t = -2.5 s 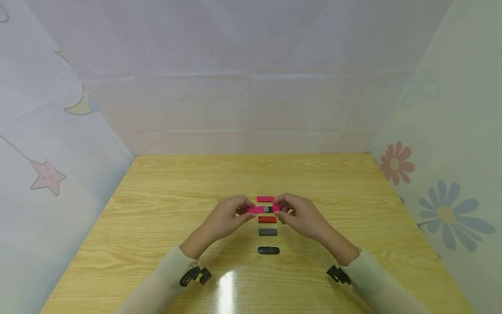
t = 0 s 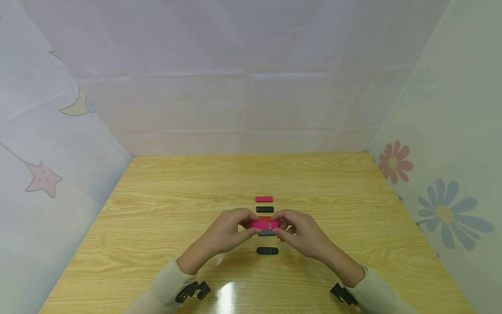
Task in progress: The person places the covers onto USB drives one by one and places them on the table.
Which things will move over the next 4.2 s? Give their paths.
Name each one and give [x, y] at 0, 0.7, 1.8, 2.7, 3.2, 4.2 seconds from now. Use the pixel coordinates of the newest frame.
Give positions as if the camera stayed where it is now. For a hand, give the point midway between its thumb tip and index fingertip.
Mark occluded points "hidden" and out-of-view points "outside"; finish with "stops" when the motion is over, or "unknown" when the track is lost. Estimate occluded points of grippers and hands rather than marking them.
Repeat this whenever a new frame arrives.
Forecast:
pink USB drive: [260, 225] [262, 225] [264, 223] [264, 207] [263, 200] [262, 190]
pink USB cap: [275, 225] [276, 225] [277, 223] [275, 207] [273, 200] [270, 190]
left hand: [265, 230] [268, 230] [270, 228] [268, 210] [266, 202] [265, 192]
right hand: [277, 228] [278, 228] [278, 228] [277, 210] [276, 203] [274, 192]

